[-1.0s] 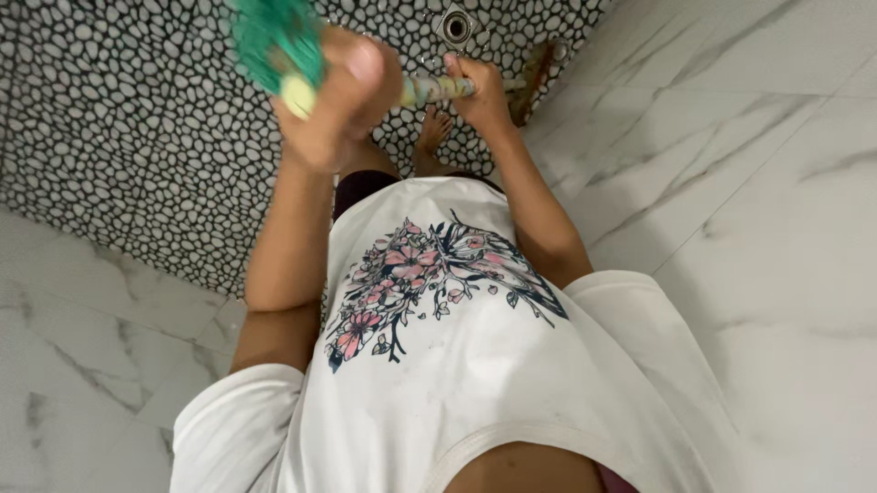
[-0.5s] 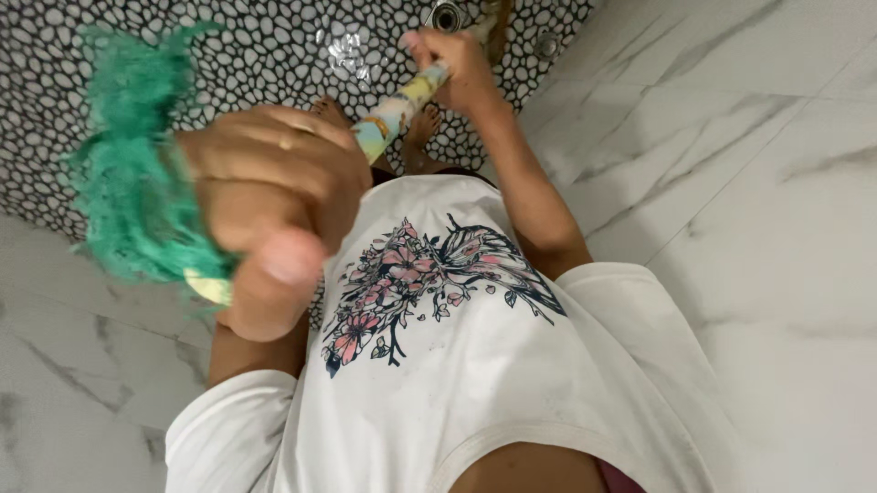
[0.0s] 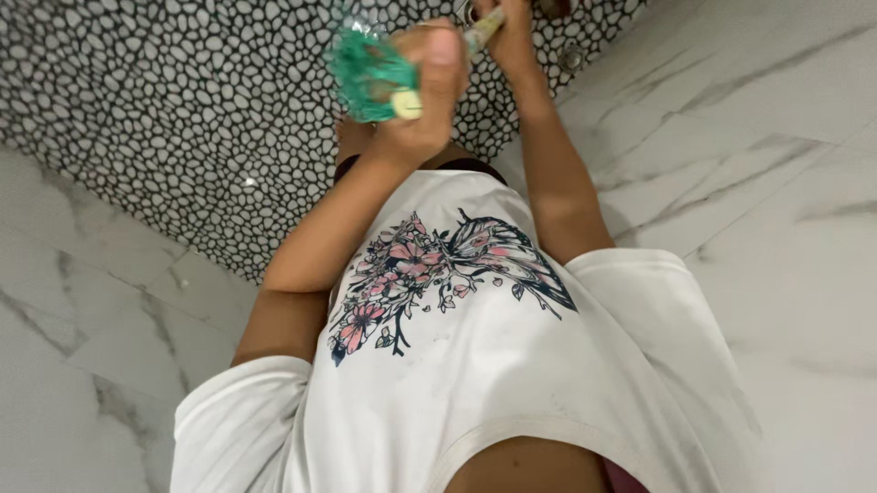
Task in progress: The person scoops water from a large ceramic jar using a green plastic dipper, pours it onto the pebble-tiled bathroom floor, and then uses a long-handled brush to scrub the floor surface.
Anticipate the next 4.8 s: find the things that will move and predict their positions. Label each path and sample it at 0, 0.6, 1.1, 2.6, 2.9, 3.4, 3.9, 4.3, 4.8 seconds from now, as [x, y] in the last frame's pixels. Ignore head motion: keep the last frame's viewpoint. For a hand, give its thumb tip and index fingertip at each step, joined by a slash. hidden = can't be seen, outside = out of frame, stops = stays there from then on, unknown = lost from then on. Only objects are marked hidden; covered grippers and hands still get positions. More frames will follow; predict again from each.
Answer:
long-handled scrub brush with green tassel: [477, 37] [210, 221] [243, 232] hidden [543, 54] outside outside outside outside
left hand: [448, 50]/[450, 85] [99, 360]/[109, 330] [108, 409]/[122, 399] [725, 318]/[654, 294] [633, 106]/[621, 115] [758, 72]/[660, 123] outside outside outside
right hand: outside/[487, 13] [210, 179]/[243, 183] [256, 160]/[283, 169] [569, 94]/[578, 87] [526, 59]/[533, 55] [483, 1]/[493, 1] outside outside outside

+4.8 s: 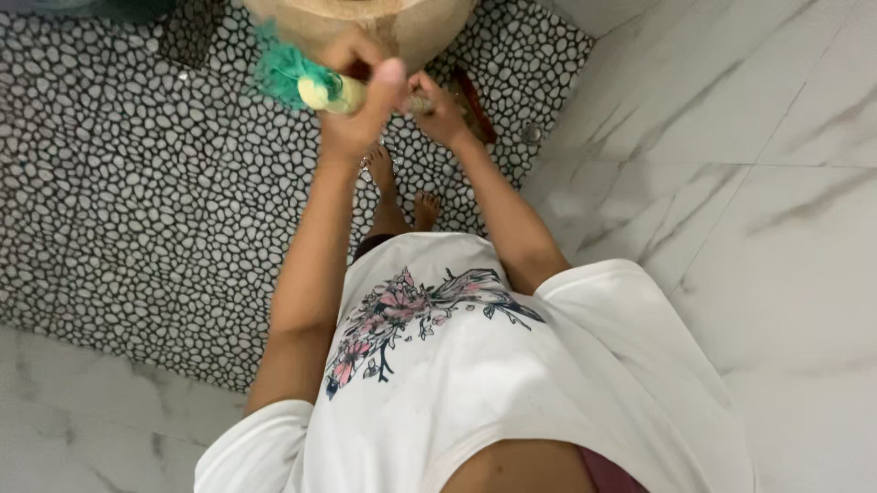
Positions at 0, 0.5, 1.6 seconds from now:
long-handled scrub brush with green tassel: [415, 103] [401, 34] outside
left hand: [384, 62]/[378, 88] outside/[421, 10] outside
right hand: [408, 105]/[406, 91] [409, 38]/[422, 15] outside

